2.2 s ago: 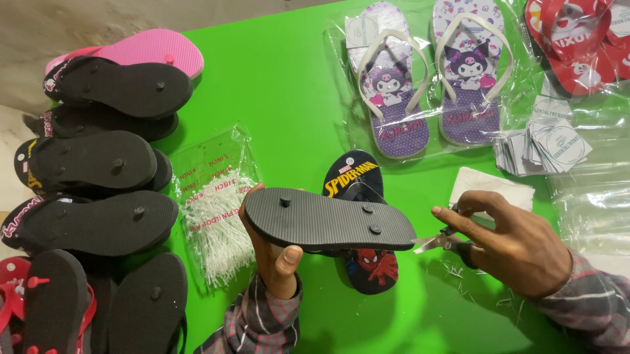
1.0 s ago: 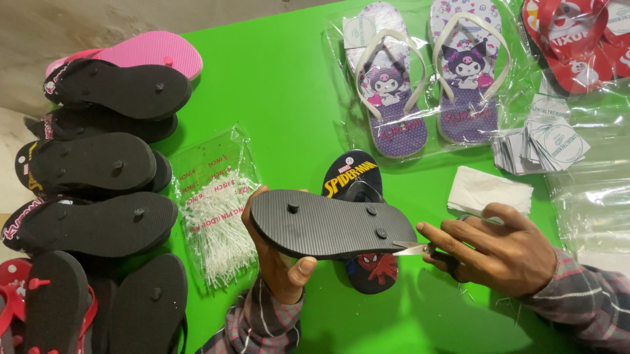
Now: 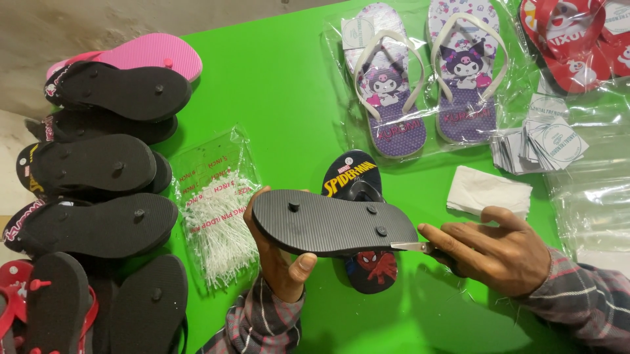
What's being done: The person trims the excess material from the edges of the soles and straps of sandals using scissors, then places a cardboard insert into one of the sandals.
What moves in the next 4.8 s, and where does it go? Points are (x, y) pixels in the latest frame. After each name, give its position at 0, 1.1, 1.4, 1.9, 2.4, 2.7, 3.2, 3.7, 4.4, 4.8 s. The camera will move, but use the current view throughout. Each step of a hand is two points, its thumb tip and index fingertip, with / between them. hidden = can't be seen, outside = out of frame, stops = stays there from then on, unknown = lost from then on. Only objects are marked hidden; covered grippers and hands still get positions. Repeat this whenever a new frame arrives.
left hand: (311, 254)/(268, 194) (319, 257)/(274, 194) stops
right hand: (447, 248)/(427, 226) (443, 243)/(424, 223) (446, 243)/(426, 223) (443, 245)/(422, 223) (441, 244)/(419, 221) (438, 244)/(419, 224) (438, 243)/(417, 222) (434, 242)/(416, 221) (430, 250)/(420, 220) (439, 248)/(424, 222)

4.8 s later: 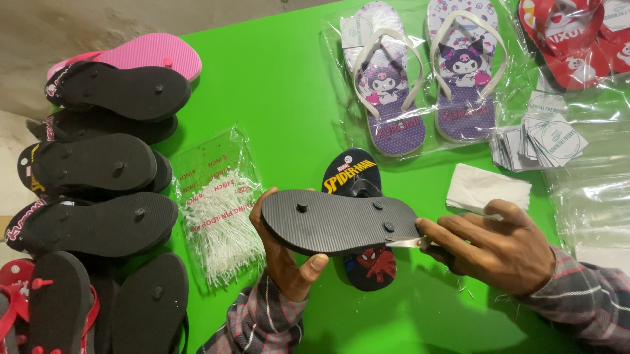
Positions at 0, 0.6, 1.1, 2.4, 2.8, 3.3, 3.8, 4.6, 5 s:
black Spider-Man flip-flop: (339, 222) (340, 223) (344, 223) (349, 224) (341, 229) (327, 219) stops
black-handled scissors: (421, 242) (417, 243) (415, 244) (442, 236) (431, 262) (424, 256) (421, 255) stops
left hand: (321, 254)/(275, 195) (325, 256)/(279, 195) (328, 256)/(281, 196) (325, 258)/(276, 194) (334, 262)/(267, 188) (289, 234)/(268, 187) (292, 228)/(270, 184) (294, 227)/(269, 184) (298, 232)/(268, 185)
right hand: (439, 245)/(424, 220) (440, 241)/(418, 218) (433, 238)/(415, 216) (428, 237)/(433, 229) (423, 258)/(424, 240) (412, 260)/(415, 230) (429, 252)/(417, 231) (434, 254)/(420, 234) (417, 267)/(417, 236)

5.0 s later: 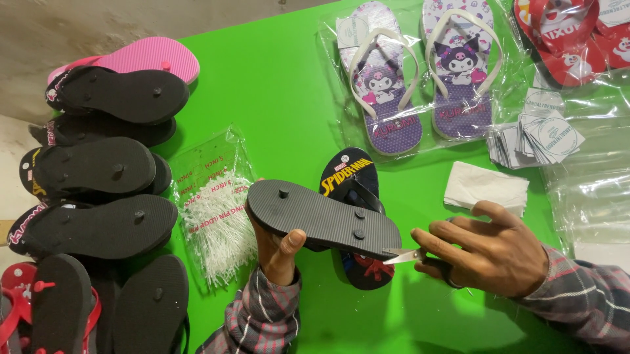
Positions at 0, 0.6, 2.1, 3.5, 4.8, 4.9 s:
black Spider-Man flip-flop: (325, 219) (325, 219) (368, 229) (354, 258) (346, 247) (346, 245)
black-handled scissors: (418, 254) (418, 254) (472, 247) (436, 278) (422, 285) (421, 285)
left hand: (297, 232)/(267, 186) (301, 233)/(268, 187) (365, 264)/(291, 216) (386, 273)/(358, 253) (356, 252)/(345, 264) (357, 253)/(346, 264)
right hand: (417, 265)/(416, 235) (424, 264)/(416, 232) (442, 261)/(446, 242) (425, 335)/(421, 274) (406, 300)/(422, 264) (409, 296)/(421, 265)

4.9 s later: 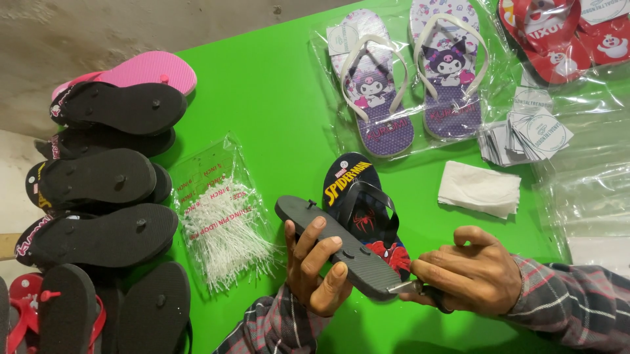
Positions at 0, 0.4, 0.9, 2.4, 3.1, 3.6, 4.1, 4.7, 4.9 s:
black Spider-Man flip-flop: (341, 248) (340, 243) (338, 241) (324, 258) (335, 264) (300, 240) (300, 230) (305, 227) (308, 228)
black-handled scissors: (416, 285) (414, 281) (413, 279) (408, 274) (407, 250) (412, 246) (401, 261) (400, 269) (399, 267)
left hand: (352, 256)/(340, 267) (353, 253)/(344, 263) (348, 253)/(346, 258) (337, 277)/(308, 286) (360, 289)/(289, 273) (271, 270)/(232, 203) (276, 247)/(262, 195) (281, 237)/(279, 198) (297, 244)/(280, 201)
right hand: (405, 297)/(416, 265) (397, 307)/(412, 265) (400, 312)/(412, 267) (403, 280)/(399, 255) (415, 268)/(407, 233) (431, 258)/(420, 230) (420, 271)/(405, 249) (427, 280)/(407, 258) (427, 279)/(405, 255)

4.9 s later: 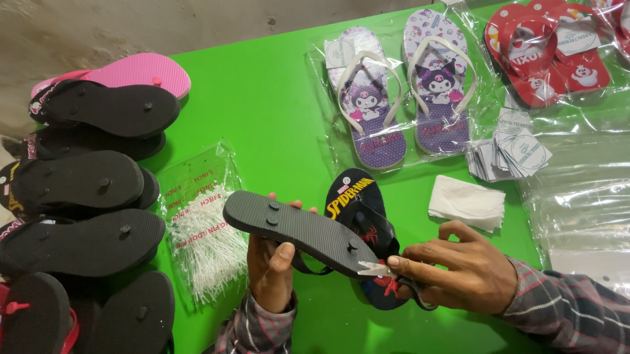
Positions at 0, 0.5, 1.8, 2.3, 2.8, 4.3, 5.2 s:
black Spider-Man flip-flop: (301, 231) (305, 232) (312, 236) (312, 237) (312, 236) (318, 242) (325, 246)
left hand: (289, 247)/(274, 204) (295, 243)/(277, 207) (310, 254)/(279, 213) (312, 256)/(279, 213) (311, 254)/(279, 213) (321, 262)/(288, 215) (331, 267)/(296, 218)

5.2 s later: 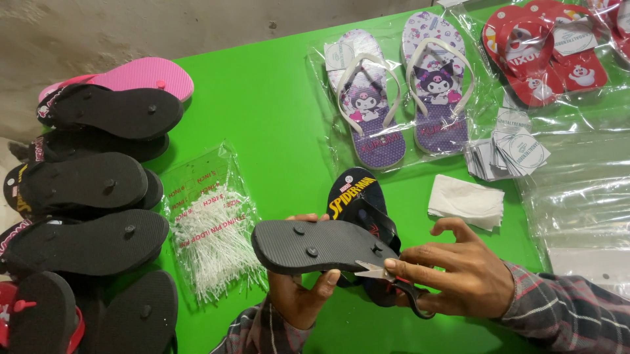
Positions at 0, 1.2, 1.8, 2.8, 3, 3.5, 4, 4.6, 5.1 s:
black Spider-Man flip-flop: (325, 248) (297, 236) (301, 252) (308, 258) stops
black-handled scissors: (388, 275) (394, 255) (388, 263) stops
left hand: (331, 269)/(296, 221) (283, 241)/(245, 215) (293, 241)/(248, 216) (296, 245)/(251, 223) (298, 246)/(252, 223) (300, 244)/(256, 224) stops
right hand: (408, 290)/(391, 263) (409, 278)/(398, 245) (406, 284)/(390, 251) (406, 277)/(389, 255) (407, 279)/(389, 252) (403, 278)/(386, 253) (403, 280)/(386, 255) (404, 289)/(389, 256) (409, 278)/(388, 257)

